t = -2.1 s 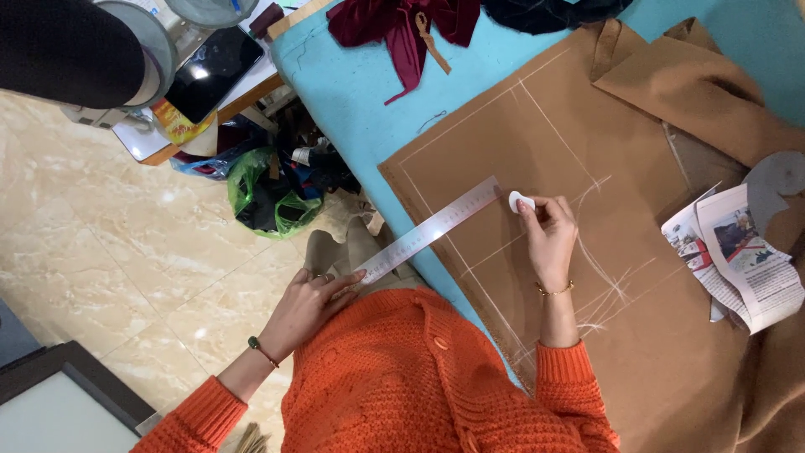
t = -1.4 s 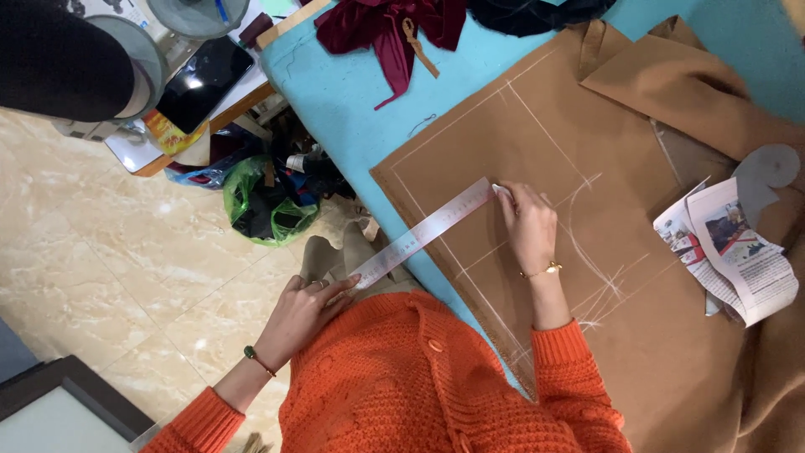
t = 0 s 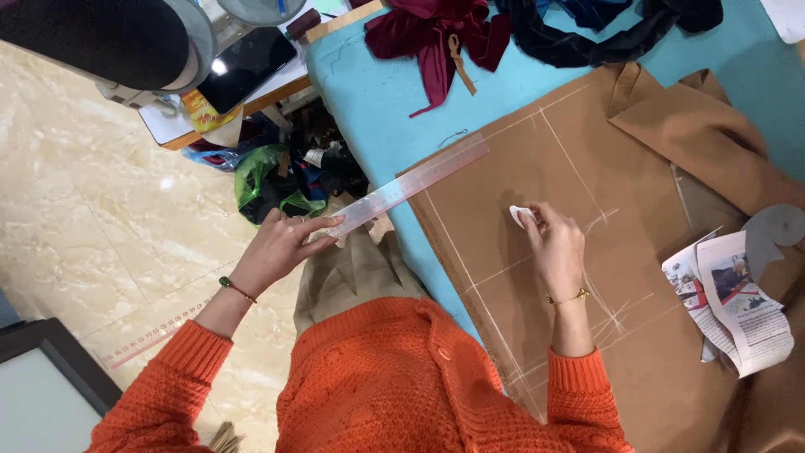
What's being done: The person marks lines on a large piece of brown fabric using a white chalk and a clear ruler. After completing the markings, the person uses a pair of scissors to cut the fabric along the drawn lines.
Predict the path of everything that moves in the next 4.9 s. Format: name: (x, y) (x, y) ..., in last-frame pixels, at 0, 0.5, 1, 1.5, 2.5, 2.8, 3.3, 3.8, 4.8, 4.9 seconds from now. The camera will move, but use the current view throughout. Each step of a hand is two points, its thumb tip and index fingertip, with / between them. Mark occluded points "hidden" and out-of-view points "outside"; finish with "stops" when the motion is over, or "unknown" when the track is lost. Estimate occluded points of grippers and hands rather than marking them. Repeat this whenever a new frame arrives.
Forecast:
clear ruler with red markings: (296, 247) (290, 249) (281, 253) (282, 249) (496, 212) (518, 259) (520, 252) (520, 254) (525, 252) (527, 255)
white tailor's chalk: (521, 215) (507, 198) (500, 159) (504, 188) (556, 321) (576, 347) (591, 337) (592, 332) (536, 225) (571, 280)
left hand: (333, 241)/(339, 223) (328, 243)/(338, 223) (329, 242)/(335, 224) (324, 242)/(333, 223) (481, 207)/(465, 218) (482, 204)/(488, 175) (481, 204)/(490, 171) (482, 204)/(489, 171) (510, 228)/(492, 181) (510, 229)/(493, 181)
right hand: (523, 216)/(525, 208) (506, 199)/(509, 188) (500, 161)/(502, 151) (505, 194)/(508, 190) (561, 326)/(557, 327) (580, 352)/(574, 350) (596, 342)/(594, 345) (596, 336)/(595, 340) (529, 213)/(531, 216) (555, 244)/(552, 243)

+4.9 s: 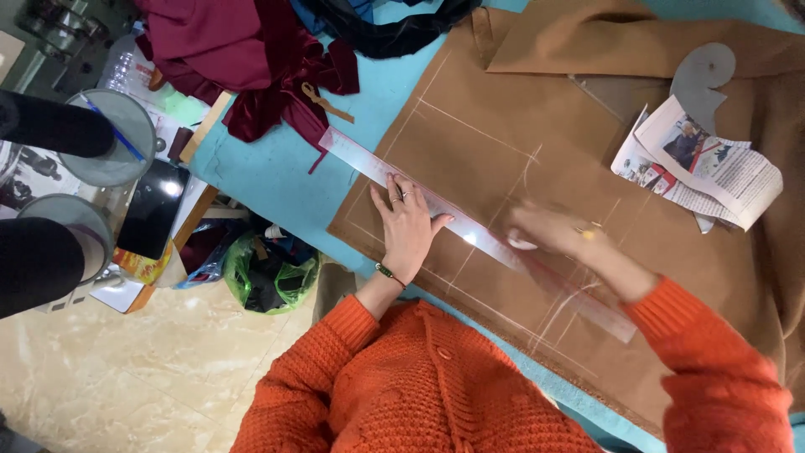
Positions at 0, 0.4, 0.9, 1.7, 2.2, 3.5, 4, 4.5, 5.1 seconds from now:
clear ruler with red markings: (477, 235) (468, 232) (471, 225) (424, 260) (421, 276) (332, 212) (398, 208) (404, 194) (401, 190)
white tailor's chalk: (521, 242) (539, 273) (520, 305) (496, 244) (486, 220) (394, 318) (502, 251) (489, 220) (470, 213)
left hand: (451, 220)/(411, 188) (446, 226)/(418, 185) (448, 204)/(430, 157) (433, 259)/(444, 229) (430, 269)/(436, 244) (280, 104)/(281, 82) (298, 166)/(299, 164) (310, 147)/(302, 137) (310, 141)/(305, 138)
right hand: (488, 218)/(489, 216) (542, 271)/(546, 270) (522, 306)/(525, 303) (498, 248)/(504, 234) (487, 221)/(488, 209) (396, 315)/(396, 318) (502, 253)/(506, 248) (488, 220)/(491, 219) (472, 216)/(477, 217)

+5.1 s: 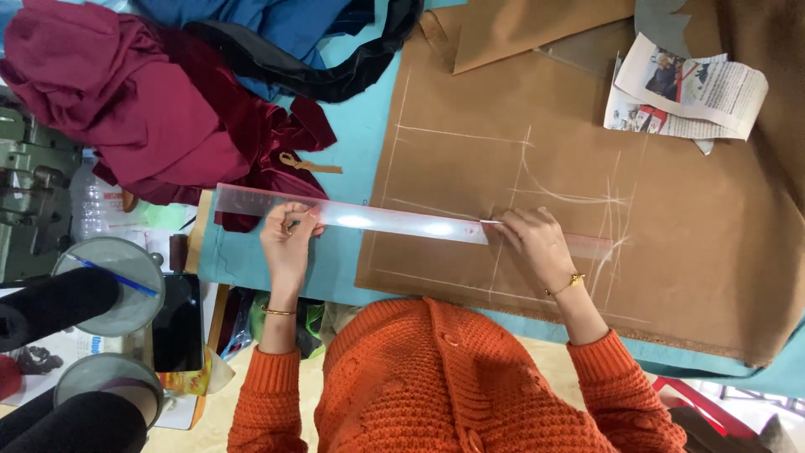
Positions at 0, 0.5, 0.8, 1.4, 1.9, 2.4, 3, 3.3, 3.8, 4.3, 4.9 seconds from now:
clear ruler with red markings: (418, 224) (415, 223) (418, 224) (407, 207) (408, 207) (407, 206) (410, 205) (411, 207) (409, 206) (413, 209) (440, 271)
white tailor's chalk: (492, 223) (472, 218) (393, 205) (505, 199) (511, 221) (507, 216) (487, 215) (484, 215) (462, 206) (369, 156) (510, 297)
left hand: (313, 211)/(306, 210) (316, 211)/(310, 210) (315, 210)/(311, 211) (309, 181)/(301, 183) (312, 177)/(302, 180) (313, 175)/(305, 179) (316, 171)/(308, 176) (318, 175)/(310, 180) (314, 180)/(310, 185) (316, 182)/(311, 187) (334, 244)/(330, 246)
right hand: (496, 226)/(499, 225) (474, 222)/(480, 225) (391, 208)/(394, 211) (504, 201)/(506, 201) (510, 222)/(510, 224) (505, 218)/(507, 218) (487, 217)/(486, 217) (481, 218)/(483, 219) (463, 208)/(465, 212) (369, 161)/(373, 164) (509, 300)/(512, 303)

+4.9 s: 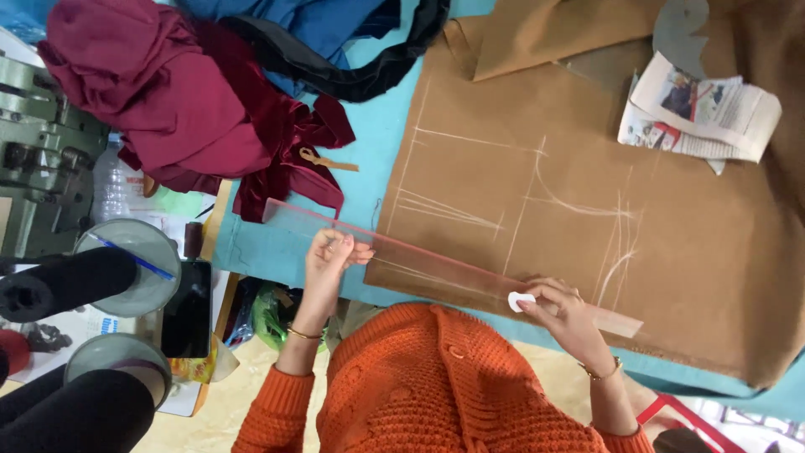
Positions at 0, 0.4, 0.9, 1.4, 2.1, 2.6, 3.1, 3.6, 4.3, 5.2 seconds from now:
clear ruler with red markings: (453, 271) (470, 280) (588, 265) (700, 316) (736, 252) (724, 210) (736, 213) stops
white tailor's chalk: (521, 301) (539, 321) (605, 376) (675, 395) (768, 288) (754, 248) (677, 274) (660, 270) stops
left hand: (350, 238)/(345, 240) (408, 245)/(390, 212) (445, 270)/(444, 229) (549, 285)/(558, 244) (650, 298)/(671, 265) (635, 299)/(646, 256) (499, 248)/(486, 217) (416, 242)/(390, 219) (433, 226)/(401, 187) (462, 179)/(440, 140)
right hand: (520, 304)/(522, 307) (532, 324)/(534, 327) (601, 378)/(594, 382) (672, 395)/(663, 400) (765, 290)/(759, 294) (757, 252)/(754, 260) (680, 276)/(676, 280) (663, 272)/(683, 261) (652, 270)/(656, 273) (652, 273)/(671, 266)

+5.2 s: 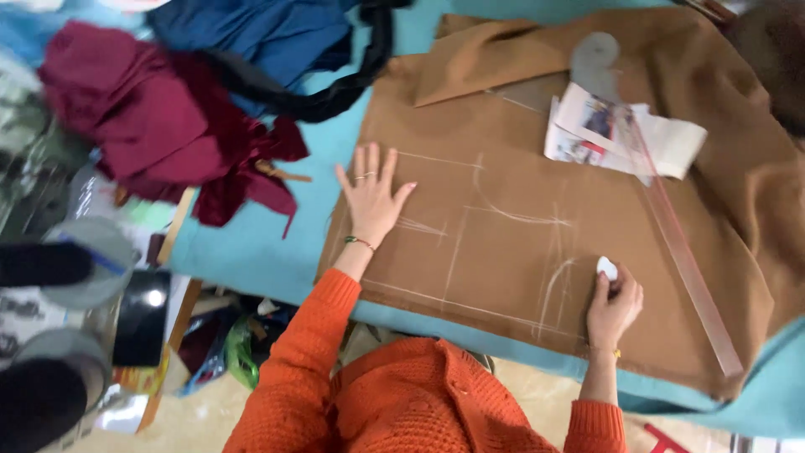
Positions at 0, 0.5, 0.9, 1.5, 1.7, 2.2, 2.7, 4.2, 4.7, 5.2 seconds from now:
white tailor's chalk: (606, 268) (624, 265) stops
black tailor's scissors: hidden hidden hidden hidden hidden outside hidden (558, 391) (541, 409) outside
left hand: (414, 185)/(393, 150) (490, 196)/(468, 162) (614, 277)/(614, 237) (603, 272)/(610, 234) (600, 271)/(610, 234) (598, 268)/(607, 231) (600, 269)/(609, 233) (524, 337)/(537, 323) (537, 335)/(541, 347) (541, 367)/(553, 349)
right hand: (602, 275)/(618, 266) (666, 283)/(680, 271) (800, 285)/outside outside (798, 234)/(786, 233) outside (799, 194)/outside (568, 366)/(543, 362) (561, 452)/(536, 415) outside

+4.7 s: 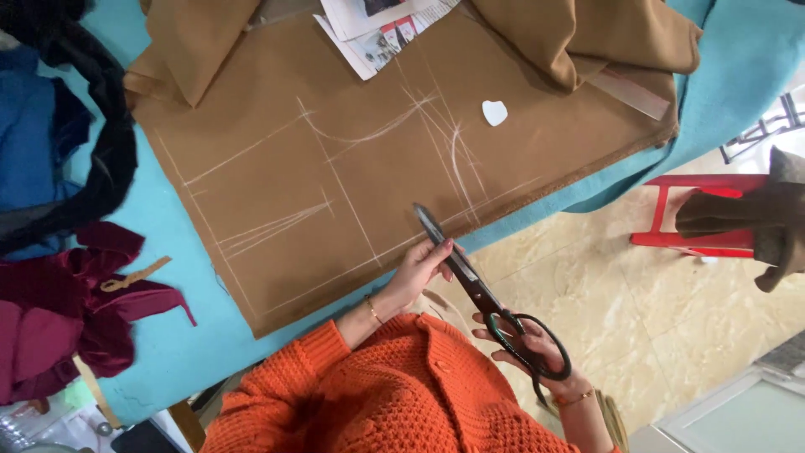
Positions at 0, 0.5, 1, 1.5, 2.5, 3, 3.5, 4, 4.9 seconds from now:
black tailor's scissors: (491, 306) (552, 329) (529, 297) (523, 293) (517, 292) (509, 270) (504, 269) (499, 273) (486, 260)
left hand: (449, 246)/(461, 252) (477, 264)/(478, 239) (477, 263)/(475, 228) (474, 262)/(471, 226) (471, 262)/(475, 224) (473, 262)/(474, 227) (476, 258)/(475, 221) (457, 248)/(449, 206) (441, 246)/(438, 210)
right hand: (520, 337)/(491, 313) (581, 342)/(530, 332) (531, 307)/(510, 279) (522, 296)/(503, 276) (517, 290)/(498, 288) (511, 270)/(496, 281) (503, 266)/(496, 286) (498, 267)/(491, 291) (489, 255)/(476, 276)

